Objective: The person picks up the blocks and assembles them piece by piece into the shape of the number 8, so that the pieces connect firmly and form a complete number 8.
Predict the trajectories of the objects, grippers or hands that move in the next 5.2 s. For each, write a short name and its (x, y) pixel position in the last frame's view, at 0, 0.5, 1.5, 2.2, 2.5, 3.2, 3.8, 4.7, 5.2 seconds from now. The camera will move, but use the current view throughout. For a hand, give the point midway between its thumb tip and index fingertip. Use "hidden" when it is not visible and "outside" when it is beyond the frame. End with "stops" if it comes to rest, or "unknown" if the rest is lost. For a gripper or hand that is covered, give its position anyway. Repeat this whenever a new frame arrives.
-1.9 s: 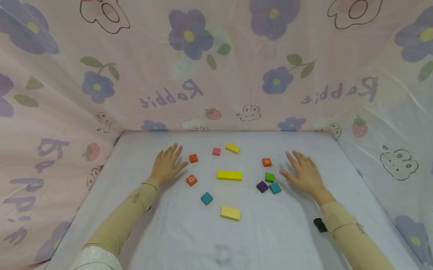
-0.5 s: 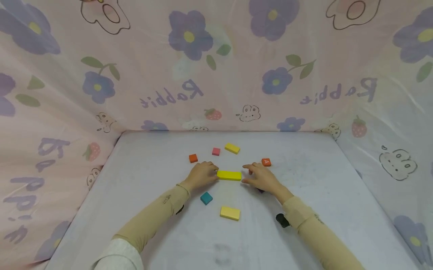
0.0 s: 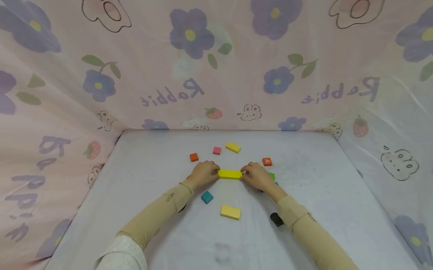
purple square block: (262, 187) (262, 187) (262, 185) (256, 181) (252, 179) (249, 177) stops
orange block with letter A: (267, 161) (267, 161) (267, 161) (267, 161) (267, 161) (267, 161) (266, 160) (265, 160) (252, 161)
right hand: (243, 176) (245, 173) (265, 183) (260, 182) (256, 180) (253, 178) (267, 162) (270, 161) (258, 161)

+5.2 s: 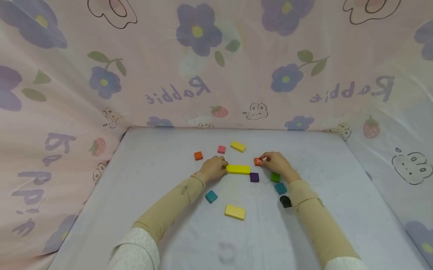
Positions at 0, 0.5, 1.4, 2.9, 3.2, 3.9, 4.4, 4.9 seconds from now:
plain orange square block: (198, 155) (198, 155) (198, 155) (199, 156) (200, 156) (215, 160) (222, 161) (223, 162)
left hand: (230, 170) (230, 169) (229, 168) (198, 156) (199, 157) (215, 162) (222, 163) (223, 164)

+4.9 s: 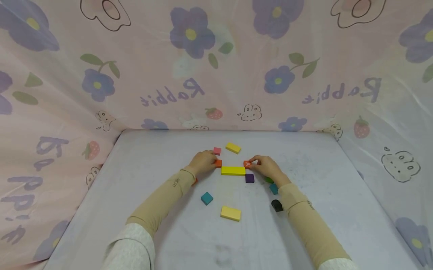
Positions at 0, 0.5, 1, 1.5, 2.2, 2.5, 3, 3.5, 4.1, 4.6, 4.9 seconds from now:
orange block with letter O: (196, 181) (196, 181) (196, 181) (193, 179) (199, 178) (207, 179) (217, 177) stops
left hand: (218, 165) (218, 164) (204, 175) (191, 184) (197, 182) (205, 181) (216, 179) stops
right hand: (252, 165) (252, 165) (252, 165) (252, 165) (252, 165) (252, 164) (252, 165) (252, 165) (252, 164) (266, 170) (273, 176)

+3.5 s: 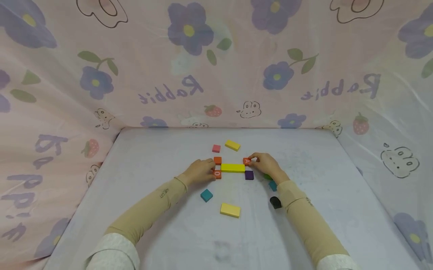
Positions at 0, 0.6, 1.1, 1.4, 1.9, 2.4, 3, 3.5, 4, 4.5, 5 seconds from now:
green square block: (268, 177) (268, 177) (268, 177) (269, 174) (269, 175) (267, 176) (260, 182) (254, 185) (248, 185) stops
right hand: (251, 162) (251, 162) (265, 167) (272, 173) (273, 176) (271, 178) (264, 183) (258, 188) (252, 187) stops

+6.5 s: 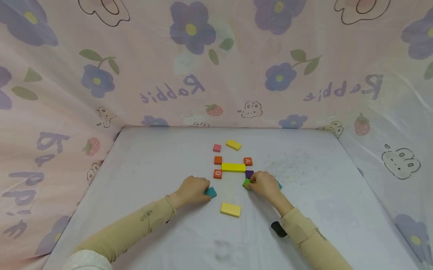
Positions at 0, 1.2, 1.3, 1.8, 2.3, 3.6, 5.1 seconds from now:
teal square block: (211, 193) (220, 183) stops
short pale yellow block: (231, 209) (231, 209) (231, 209) (231, 209) (231, 209) (233, 194) (234, 190)
left hand: (209, 197) (220, 189) stops
right hand: (251, 186) (251, 186) (251, 186) (251, 185) (244, 193) (237, 197) (239, 190)

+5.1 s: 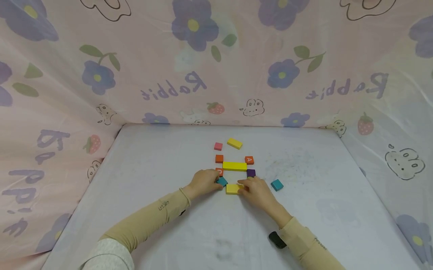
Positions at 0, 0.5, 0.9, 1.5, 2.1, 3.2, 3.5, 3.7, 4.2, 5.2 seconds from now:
teal square block: (277, 184) (277, 185) (277, 185) (276, 185) (277, 185) (274, 176) (272, 171) (271, 168) (264, 158) (253, 151)
left hand: (221, 188) (221, 187) (221, 188) (221, 188) (222, 188) (216, 187) (211, 179) (212, 171) (216, 158) (218, 159)
right hand: (240, 189) (263, 181) (279, 182) (281, 185) (281, 185) (279, 177) (276, 171) (275, 167) (268, 158) (257, 150)

